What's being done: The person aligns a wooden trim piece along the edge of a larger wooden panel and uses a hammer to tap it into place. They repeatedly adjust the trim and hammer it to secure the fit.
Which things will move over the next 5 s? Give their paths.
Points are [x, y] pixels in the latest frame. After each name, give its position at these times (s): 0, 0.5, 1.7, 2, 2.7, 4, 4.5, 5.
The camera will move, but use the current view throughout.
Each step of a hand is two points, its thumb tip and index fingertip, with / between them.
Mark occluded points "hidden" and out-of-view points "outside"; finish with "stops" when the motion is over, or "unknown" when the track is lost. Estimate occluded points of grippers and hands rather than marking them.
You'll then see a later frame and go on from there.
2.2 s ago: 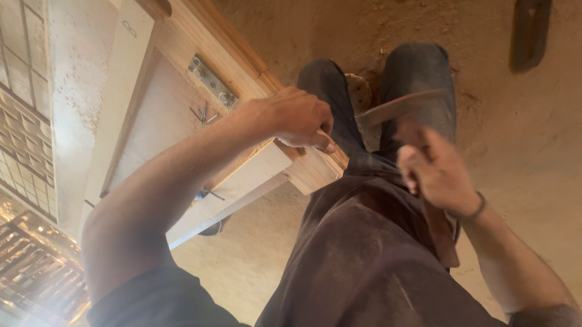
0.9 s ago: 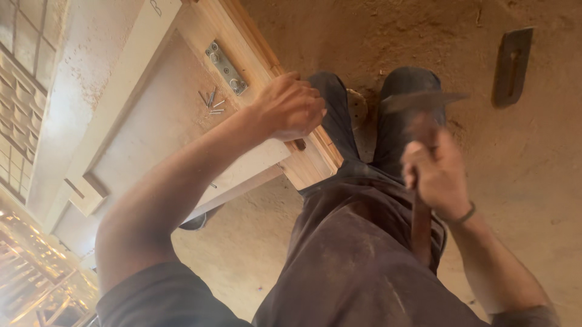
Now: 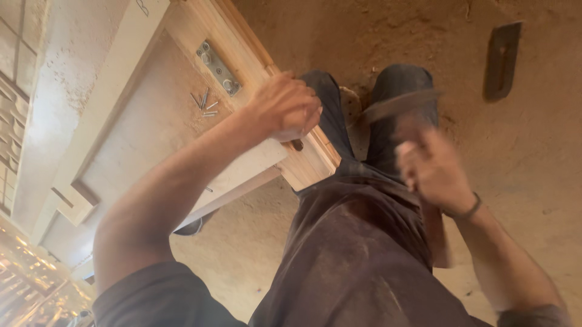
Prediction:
hammer with wooden handle: [417, 154] [367, 161] [368, 159] [367, 159] [464, 134] [432, 110] [417, 92] [425, 91]
small steel nail: hidden hidden hidden hidden [200, 102] [292, 56] stops
left hand: [317, 114]/[298, 116] [319, 112]/[307, 110] [320, 104]/[318, 91] [322, 103]/[322, 85] [194, 77]/[193, 72] [298, 53]/[293, 62] [297, 64]/[287, 64] [293, 62]/[287, 61]
right hand: [401, 150]/[392, 143] [369, 161]/[375, 163] [369, 162]/[376, 164] [365, 164]/[372, 166] [442, 106]/[446, 117] [409, 93]/[416, 97] [394, 81]/[402, 84] [405, 85]/[411, 87]

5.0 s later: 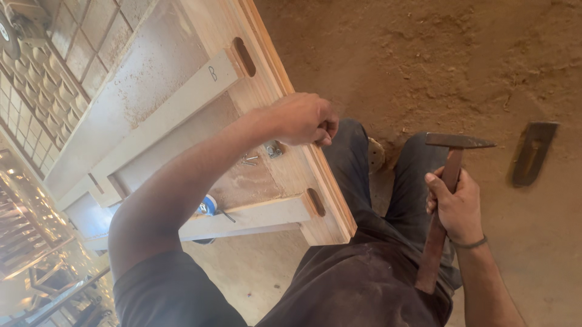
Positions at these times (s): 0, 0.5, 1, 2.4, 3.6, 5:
hammer with wooden handle: [447, 186] [416, 206] [398, 185] [426, 211] [421, 170] [395, 176]
left hand: [329, 142]/[323, 138] [329, 145]/[324, 139] [327, 150]/[326, 143] [321, 149]/[320, 141] [324, 147]/[316, 138] [298, 168]/[315, 141]
right hand: [428, 175]/[434, 178] [403, 205]/[400, 194] [383, 185]/[382, 183] [411, 235]/[411, 213] [401, 199]/[396, 197] [391, 200]/[383, 209]

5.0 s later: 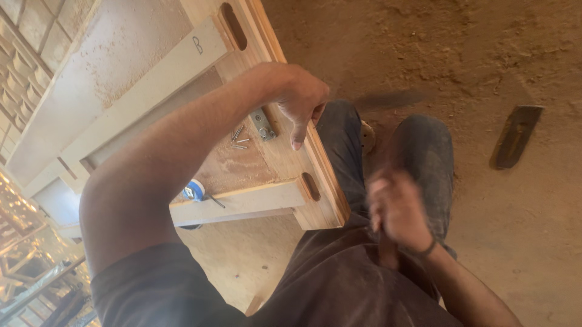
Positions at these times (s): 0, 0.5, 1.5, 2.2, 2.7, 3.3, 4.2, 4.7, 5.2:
hammer with wooden handle: [388, 159] [385, 164] [369, 172] [355, 171] [353, 171] [386, 156] [396, 153] [365, 162] [495, 178]
left hand: [291, 150]/[308, 123] [291, 148]/[308, 122] [292, 149]/[306, 123] [292, 147]/[305, 122] [292, 147]/[304, 122] [294, 146]/[303, 119] [296, 145]/[335, 80] [301, 146]/[342, 78] [241, 111]/[233, 113]
right hand: [383, 182]/[375, 191] [382, 190]/[377, 191] [375, 193]/[375, 182] [356, 174]/[346, 150] [353, 171]/[343, 150] [381, 178]/[372, 167] [385, 173]/[377, 175] [364, 177]/[366, 181] [481, 158]/[476, 165]

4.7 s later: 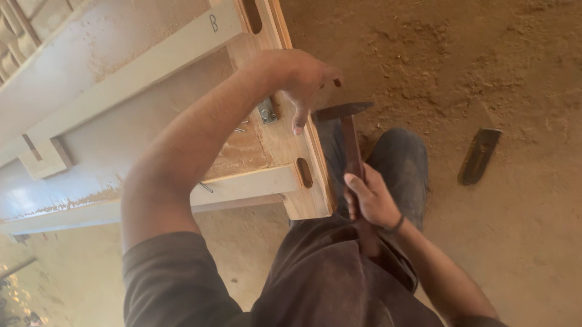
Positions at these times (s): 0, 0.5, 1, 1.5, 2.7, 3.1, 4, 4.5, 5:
hammer with wooden handle: [353, 159] [464, 182] [447, 212] [443, 215] [443, 199] [446, 204] [442, 210] [428, 242] [395, 247]
small steel nail: hidden [236, 107] [215, 107] [203, 129] hidden [363, 197] [342, 213] hidden hidden
left hand: [297, 135]/[339, 79] [243, 97]/[234, 98] [220, 90]/[215, 91] [203, 130]/[207, 125] [348, 196]/[354, 193] [364, 202]/[363, 201] [344, 212]/[346, 213] [342, 210]/[361, 194] [342, 211]/[355, 191]
right hand: [352, 173]/[352, 178] [453, 164]/[448, 171] [437, 193]/[435, 202] [430, 208]/[430, 210] [427, 202]/[430, 203] [431, 205]/[433, 207] [423, 209]/[427, 212] [410, 262]/[412, 258] [390, 269]/[383, 272]

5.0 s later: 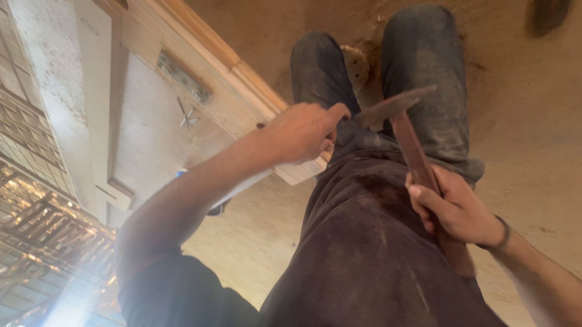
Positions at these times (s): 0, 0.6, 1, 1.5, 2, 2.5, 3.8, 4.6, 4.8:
hammer with wooden handle: [415, 159] [424, 154] [395, 166] [416, 156] [436, 147] [459, 152] [438, 161] [410, 166] [384, 180]
left hand: [334, 144]/[343, 114] [330, 142]/[340, 117] [326, 143]/[336, 120] [328, 140]/[334, 120] [324, 136]/[330, 121] [321, 160]/[308, 132] [300, 173]/[306, 136] [305, 174]/[313, 132] [300, 173]/[305, 137]
right hand: [413, 186]/[409, 190] [416, 183]/[415, 191] [406, 193]/[407, 198] [414, 188]/[408, 187] [418, 176]/[418, 186] [446, 174]/[434, 160] [422, 183]/[413, 180] [401, 194]/[396, 194] [392, 205]/[392, 206]

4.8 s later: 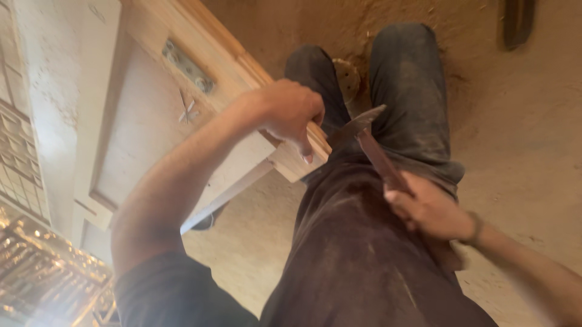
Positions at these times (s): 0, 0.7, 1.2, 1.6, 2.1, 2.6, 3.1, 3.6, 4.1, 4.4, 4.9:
hammer with wooden handle: [386, 170] [396, 164] [501, 85] [477, 123] [482, 128] [490, 128] [496, 123] [415, 148] [441, 142] [446, 140] [478, 117]
small steel nail: hidden hidden [186, 98] [180, 93] [280, 123] [327, 121] [332, 136] hidden hidden hidden hidden
left hand: [304, 162]/[306, 129] [303, 159]/[310, 121] [179, 96]/[169, 91] [172, 84]/[168, 86] [281, 123]/[282, 116] [323, 124]/[327, 122] [329, 133]/[332, 135] [333, 134]/[332, 133] [333, 135]/[329, 137] stops
right hand: [395, 194]/[395, 196] [398, 185]/[400, 192] [477, 48]/[473, 62] [461, 118]/[453, 135] [459, 119]/[449, 127] [465, 121]/[458, 124] [475, 121]/[471, 125] [434, 196]/[427, 181] [428, 200]/[423, 190] [433, 198]/[427, 189] [465, 176]/[458, 166]

